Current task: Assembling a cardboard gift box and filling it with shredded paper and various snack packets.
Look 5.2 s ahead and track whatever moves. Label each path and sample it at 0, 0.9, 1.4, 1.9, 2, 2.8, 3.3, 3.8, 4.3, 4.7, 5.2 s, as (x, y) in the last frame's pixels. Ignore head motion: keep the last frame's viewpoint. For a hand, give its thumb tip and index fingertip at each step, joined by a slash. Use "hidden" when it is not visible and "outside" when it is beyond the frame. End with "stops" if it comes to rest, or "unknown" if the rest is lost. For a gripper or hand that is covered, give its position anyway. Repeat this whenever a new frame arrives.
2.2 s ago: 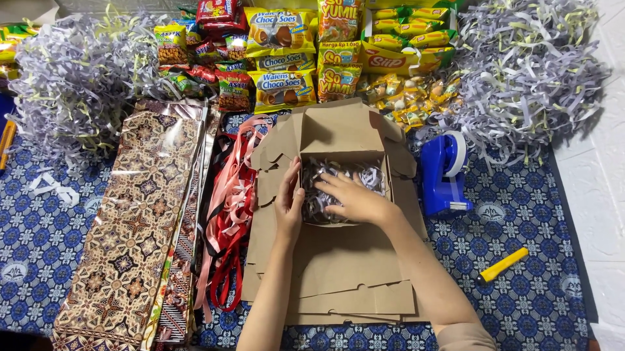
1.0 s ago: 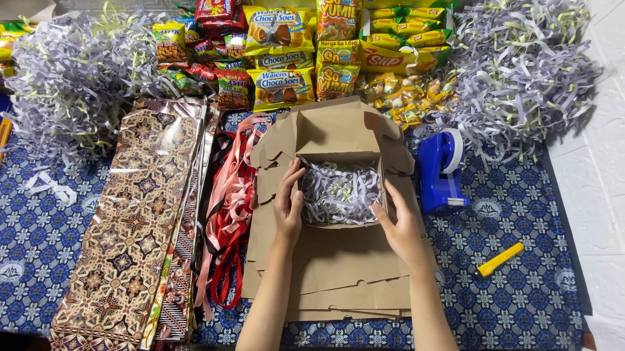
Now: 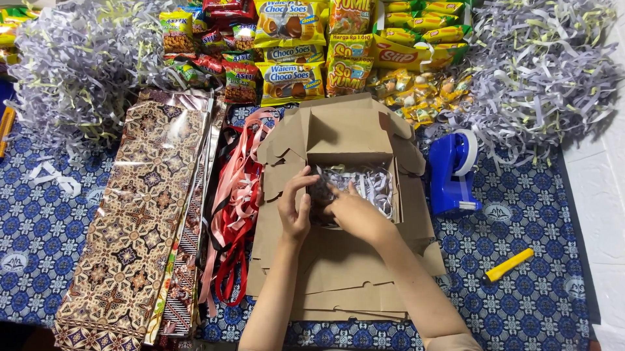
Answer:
clump of shredded paper: (353, 192) (351, 196) (351, 196) (351, 196) (351, 196) (346, 196) (352, 186) (349, 189) (349, 178) (347, 186) (343, 192)
left hand: (305, 193)/(316, 181) (303, 193)/(315, 182) (305, 194)/(317, 184) (305, 194)/(317, 186) (305, 194)/(318, 186) (305, 193)/(319, 185) (351, 221)/(350, 219) (356, 217)/(348, 222) (355, 218)/(349, 223) (355, 218)/(349, 225) (302, 199)/(311, 186)
right hand: (335, 220)/(326, 217) (409, 205)/(412, 186) (389, 218)/(400, 193) (389, 219)/(399, 195) (389, 219)/(400, 194) (358, 197)/(350, 183) (359, 207)/(351, 206) (367, 179)/(355, 172) (354, 194)/(335, 194) (356, 184)/(345, 177) (344, 187)/(337, 177)

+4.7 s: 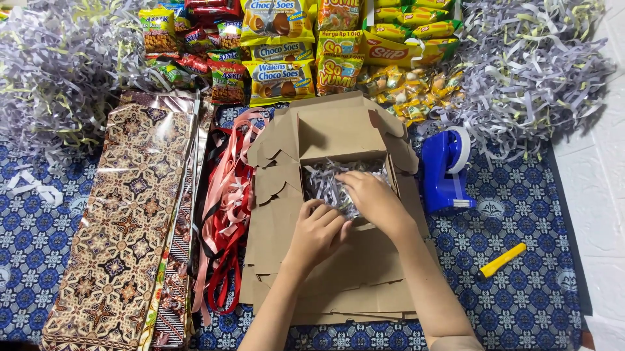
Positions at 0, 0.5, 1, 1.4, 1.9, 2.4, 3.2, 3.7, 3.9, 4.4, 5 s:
clump of shredded paper: (339, 189) (333, 195) (345, 195) (368, 193) stops
yellow So Yumie snack packet: (340, 63) (340, 63) (340, 63) (340, 63) (340, 63) (340, 63) (337, 69) (371, 59) (345, 150) (322, 194) (323, 192)
left hand: (348, 221)/(342, 227) (293, 204)/(302, 190) (301, 194)/(301, 183) (306, 193)/(294, 169) (301, 196)/(291, 167) (298, 192)/(286, 167) (277, 189)/(276, 180) (276, 188)/(277, 181) (281, 188)/(280, 178) (287, 187)/(288, 171) (289, 186)/(291, 170)
right hand: (348, 185)/(337, 178) (336, 190)/(329, 179) (323, 203)/(314, 187) (393, 178)/(395, 162) (389, 181)/(391, 169) (403, 160)/(408, 147) (355, 58)/(354, 57) (411, 30)/(407, 28) (374, 119)/(368, 118) (336, 170)/(335, 166) (311, 209)/(305, 187)

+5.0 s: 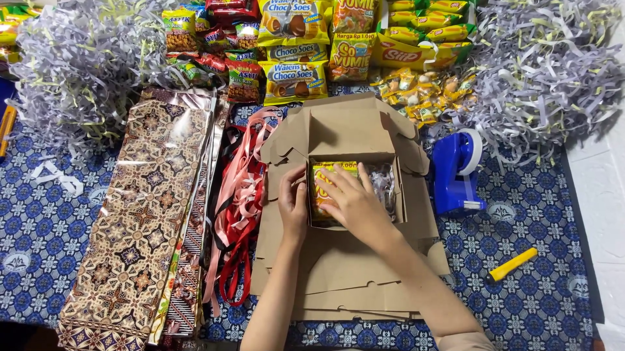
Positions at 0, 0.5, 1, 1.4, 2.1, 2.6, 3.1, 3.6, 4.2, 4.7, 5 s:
yellow-green Siip snack packet: (447, 33) (447, 33) (447, 33) (447, 33) (451, 28) (437, 30) (420, 7) (408, 104) (374, 183) (370, 186) (368, 188)
left hand: (301, 182)/(304, 167) (302, 182)/(303, 167) (301, 182)/(302, 168) (285, 185)/(287, 175) stops
right hand: (322, 205)/(317, 183) (320, 203)/(316, 177) (322, 204)/(317, 178) (365, 165)/(363, 156) (414, 41)/(415, 29) (408, 40)/(404, 31) (428, 11)/outside (416, 109)/(431, 92) (379, 188)/(390, 174) (373, 193)/(375, 182) (374, 193)/(374, 184)

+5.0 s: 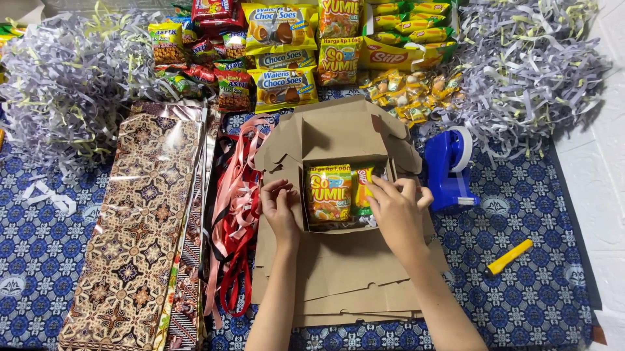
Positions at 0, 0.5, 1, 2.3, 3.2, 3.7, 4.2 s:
red-green Pilus snack packet: (233, 92) (233, 92) (233, 92) (232, 93) (328, 116) (369, 190) (367, 190)
right hand: (368, 195)/(368, 186) (379, 186)/(372, 179) (390, 184)/(382, 179) (238, 101)/(228, 77) (338, 134)/(329, 88) (376, 203)/(366, 167) (365, 208)/(365, 172)

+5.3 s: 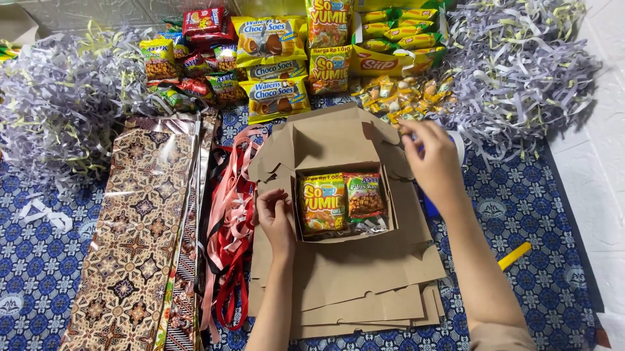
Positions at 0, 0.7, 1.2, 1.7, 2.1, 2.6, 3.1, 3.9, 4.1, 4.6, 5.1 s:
small yellow wrapped candy: hidden (402, 94) (417, 86) (435, 92) (401, 160) (361, 197) (395, 179) (334, 195) (355, 193) (421, 163) (361, 176)
small yellow wrapped candy: hidden hidden hidden (431, 100) (410, 174) (368, 206) (395, 190) (361, 204) (350, 209) (405, 187) hidden
small yellow wrapped candy: hidden hidden hidden hidden (387, 160) (343, 195) (334, 195) (322, 195) (321, 192) (268, 196) (257, 205)
small yellow wrapped candy: hidden hidden hidden hidden hidden hidden hidden (331, 204) (331, 209) (288, 238) (280, 232)
left hand: (280, 202)/(278, 193) (281, 201)/(278, 194) (281, 202)/(279, 194) (279, 205)/(277, 197) (315, 203)/(322, 188) (329, 192)/(332, 189) (322, 207)/(323, 197) (315, 187)/(336, 174) (312, 187)/(333, 177) (259, 189)/(275, 182) (249, 199)/(256, 189)
right hand: (401, 140)/(398, 126) (383, 115)/(392, 103) (403, 95)/(408, 87) (431, 88)/(437, 76) (401, 157)/(406, 144) (358, 201)/(357, 185) (390, 180)/(397, 166) (335, 211)/(327, 186) (349, 199)/(341, 175) (405, 171)/(423, 136) (361, 183)/(356, 158)

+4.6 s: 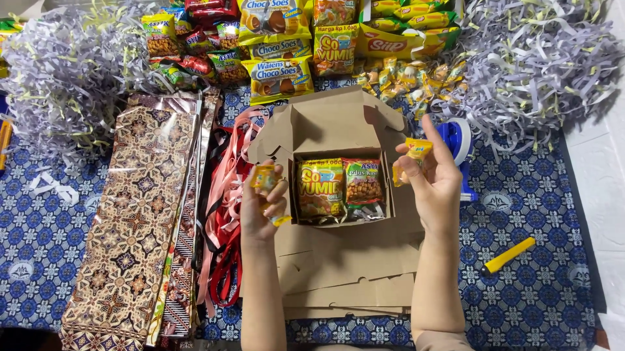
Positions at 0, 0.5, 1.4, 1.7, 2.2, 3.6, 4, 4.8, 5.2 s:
small yellow wrapped candy: (418, 149) (357, 161) (319, 171) (308, 173) (300, 170) stops
small yellow wrapped candy: (399, 174) hidden hidden hidden (319, 168) (313, 168) stops
small yellow wrapped candy: (263, 177) (254, 187) (257, 186) (260, 185) (265, 189) (290, 187) (324, 173) (328, 169) (329, 168)
small yellow wrapped candy: (281, 220) (276, 215) (277, 211) (278, 212) (280, 217) (295, 202) (292, 184) (291, 184) (283, 186)
left hand: (254, 170)/(271, 164) (246, 180)/(253, 171) (248, 179)/(256, 171) (249, 179)/(259, 170) (252, 181)/(266, 174) (281, 191)/(291, 179) (281, 183)/(293, 175) (280, 185)/(292, 177) (270, 184)/(284, 178)
right hand: (401, 157)/(422, 121) (357, 168)/(353, 142) (335, 176)/(331, 169) (312, 185)/(318, 171) (322, 175)/(326, 144) (289, 220)/(292, 186) (322, 175)/(323, 172) (327, 195)/(327, 191) (329, 224)/(328, 217)

